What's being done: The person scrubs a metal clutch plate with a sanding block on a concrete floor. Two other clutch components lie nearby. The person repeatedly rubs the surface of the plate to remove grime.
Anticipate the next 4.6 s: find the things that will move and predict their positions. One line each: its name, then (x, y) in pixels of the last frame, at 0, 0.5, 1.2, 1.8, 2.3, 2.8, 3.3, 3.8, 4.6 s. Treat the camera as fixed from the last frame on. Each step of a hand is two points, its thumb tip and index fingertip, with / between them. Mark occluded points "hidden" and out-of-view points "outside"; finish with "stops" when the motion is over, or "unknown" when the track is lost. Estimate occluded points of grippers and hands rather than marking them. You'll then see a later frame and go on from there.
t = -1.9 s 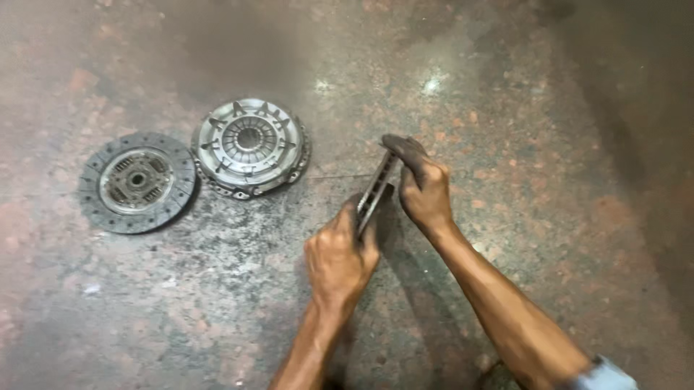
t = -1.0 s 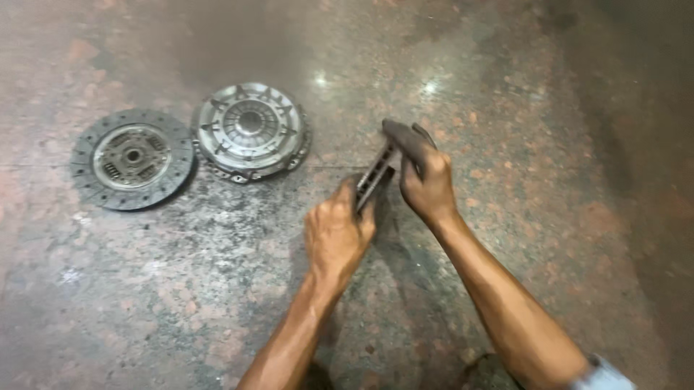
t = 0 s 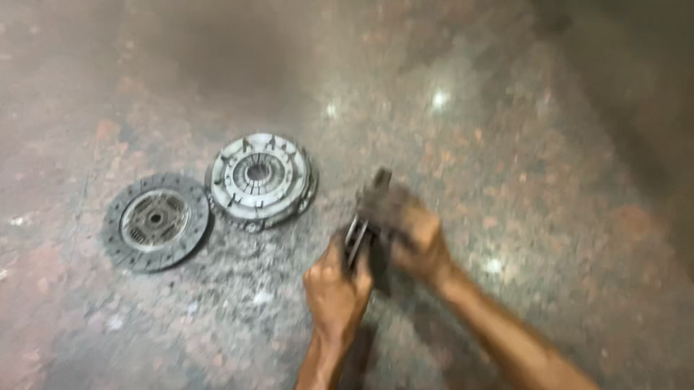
vented metal brake disc: (362, 225) (354, 232) (354, 223) (352, 203) (349, 210) (362, 212) (357, 228) (345, 211) (361, 208)
small reddish-brown sanding block: hidden hidden hidden (357, 165) hidden hidden hidden hidden (394, 153)
left hand: (360, 250)/(348, 229) (353, 253)/(342, 230) (346, 253)/(335, 231) (345, 226)/(330, 209) (344, 235)/(330, 212) (359, 243)/(342, 222) (358, 240)/(339, 214) (344, 247)/(316, 224) (353, 244)/(339, 223)
right hand: (395, 195)/(376, 178) (399, 209)/(378, 187) (387, 189)/(363, 170) (378, 193)/(355, 166) (380, 188)/(356, 168) (385, 196)/(356, 181) (384, 188)/(365, 174) (386, 210)/(379, 198) (397, 162)/(386, 150)

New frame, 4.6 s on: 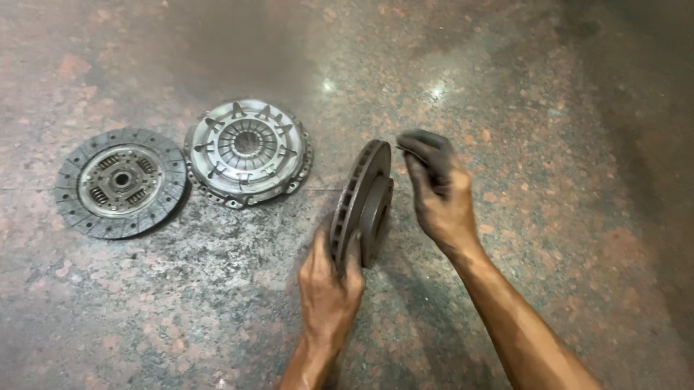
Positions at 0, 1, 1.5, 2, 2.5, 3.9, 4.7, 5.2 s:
vented metal brake disc: (363, 203) (384, 193) (399, 188) (408, 190) (404, 190) (400, 247) (365, 244) (363, 227)
small reddish-brown sanding block: (406, 149) hidden hidden hidden (421, 152) hidden hidden hidden
left hand: (351, 239)/(338, 216) (384, 208)/(379, 177) (390, 208)/(378, 179) (397, 226)/(384, 197) (382, 230)/(374, 202) (397, 272)/(390, 237) (364, 248)/(354, 219) (365, 237)/(356, 212)
right hand: (407, 159)/(397, 146) (411, 181)/(385, 167) (422, 183)/(402, 162) (428, 189)/(411, 163) (431, 180)/(417, 152) (440, 244)/(428, 217) (409, 200)/(391, 178) (394, 210)/(384, 182)

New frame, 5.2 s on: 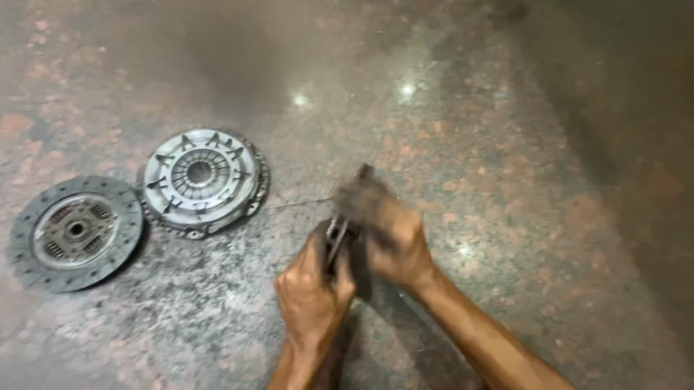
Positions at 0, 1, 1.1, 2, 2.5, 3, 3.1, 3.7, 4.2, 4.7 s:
vented metal brake disc: (340, 230) (352, 225) (348, 222) (352, 219) (346, 195) (352, 207) (350, 203) (355, 221) (348, 217) (351, 201)
small reddish-brown sanding block: hidden (377, 182) (390, 175) (368, 174) (366, 213) (354, 155) (355, 157) (361, 165) (365, 172) (366, 213)
left hand: (344, 239)/(331, 216) (355, 254)/(337, 212) (355, 256)/(336, 214) (363, 253)/(351, 224) (361, 241)/(342, 208) (360, 244)/(345, 211) (363, 242)/(347, 210) (358, 243)/(348, 209) (355, 255)/(339, 222) (357, 255)/(343, 225)
right hand: (369, 209)/(355, 183) (378, 186)/(360, 167) (395, 177)/(383, 167) (352, 180)/(367, 187) (345, 194)/(359, 199) (343, 163)/(357, 170) (344, 182)/(359, 191) (344, 179)/(357, 184) (347, 180)/(362, 187) (348, 196)/(364, 195)

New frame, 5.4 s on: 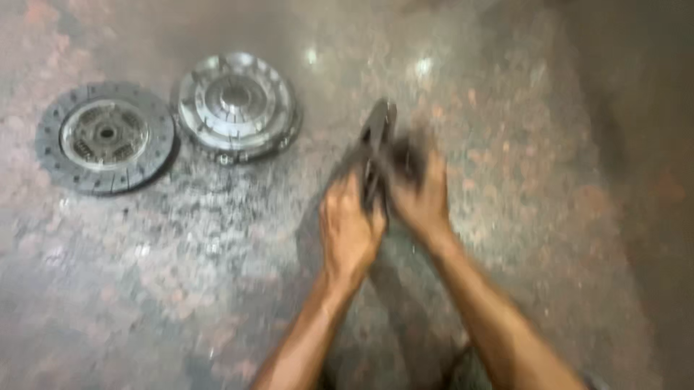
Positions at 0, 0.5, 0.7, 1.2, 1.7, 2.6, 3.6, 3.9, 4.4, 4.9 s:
vented metal brake disc: (374, 152) (371, 164) (373, 156) (365, 177) (363, 172) (362, 176) (371, 172) (368, 157) (360, 160) (374, 169)
small reddish-brown sanding block: (389, 139) (393, 115) (387, 173) (384, 117) hidden hidden (385, 105) (374, 106) (384, 111) (393, 116)
left hand: (375, 199)/(361, 159) (370, 211)/(354, 173) (367, 206)/(353, 169) (365, 211)/(352, 182) (361, 217)/(354, 192) (368, 218)/(355, 181) (363, 217)/(350, 183) (368, 193)/(353, 161) (367, 205)/(355, 182) (372, 211)/(357, 175)
right hand: (379, 122)/(394, 131) (375, 127)/(389, 131) (368, 157)/(376, 161) (368, 121)/(378, 125) (361, 149)/(386, 135) (369, 148)/(385, 155) (375, 102)/(380, 114) (368, 111)/(378, 121) (366, 143)/(376, 141) (377, 127)/(390, 137)

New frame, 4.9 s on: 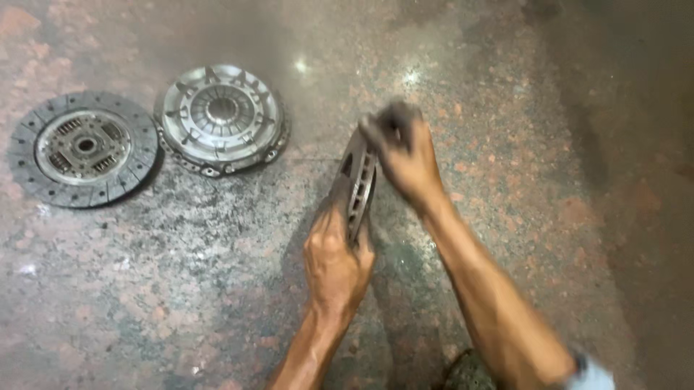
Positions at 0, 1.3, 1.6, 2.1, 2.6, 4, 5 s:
vented metal brake disc: (359, 177) (355, 181) (353, 189) (344, 207) (357, 183) (350, 188) (330, 182)
small reddish-brown sanding block: (378, 125) (372, 118) (346, 124) hidden hidden (365, 122) (358, 175)
left hand: (357, 218)/(343, 182) (355, 225)/(338, 190) (348, 221)/(336, 201) (348, 216)/(337, 185) (356, 226)/(345, 190) (335, 227)/(329, 196) (324, 223)/(305, 181)
right hand: (362, 135)/(375, 145) (359, 118)/(371, 124) (337, 127)/(345, 130) (333, 169)/(340, 169) (365, 138)/(375, 142) (354, 118)/(360, 128) (363, 179)/(363, 180)

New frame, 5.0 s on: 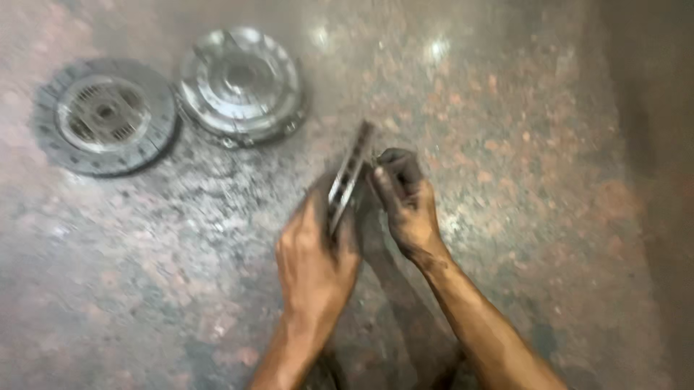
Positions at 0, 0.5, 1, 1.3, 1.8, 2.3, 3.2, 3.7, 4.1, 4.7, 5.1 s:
vented metal brake disc: (350, 179) (354, 175) (350, 180) (347, 175) (365, 180) (361, 179) (353, 184) (364, 144) (373, 162) (364, 147) (374, 150)
small reddish-brown sanding block: (378, 170) (418, 191) (384, 119) (376, 112) (389, 149) (377, 123) (373, 109) (379, 88) (380, 139) (389, 148) (389, 83)
left hand: (341, 221)/(324, 175) (393, 196)/(364, 151) (372, 213)/(363, 169) (355, 207)/(355, 174) (369, 204)/(351, 151) (347, 205)/(342, 174) (345, 219)/(330, 185) (361, 180)/(349, 138) (367, 180)/(357, 134) (362, 178)/(352, 137) (364, 196)/(357, 158)
right hand: (383, 175)/(383, 176) (407, 178)/(408, 182) (372, 131)/(380, 131) (363, 120)/(368, 126) (373, 141)/(379, 141) (362, 125)/(367, 134) (372, 104)/(376, 109) (369, 104)/(371, 90) (380, 125)/(385, 101) (389, 137)/(391, 133) (380, 99)/(381, 83)

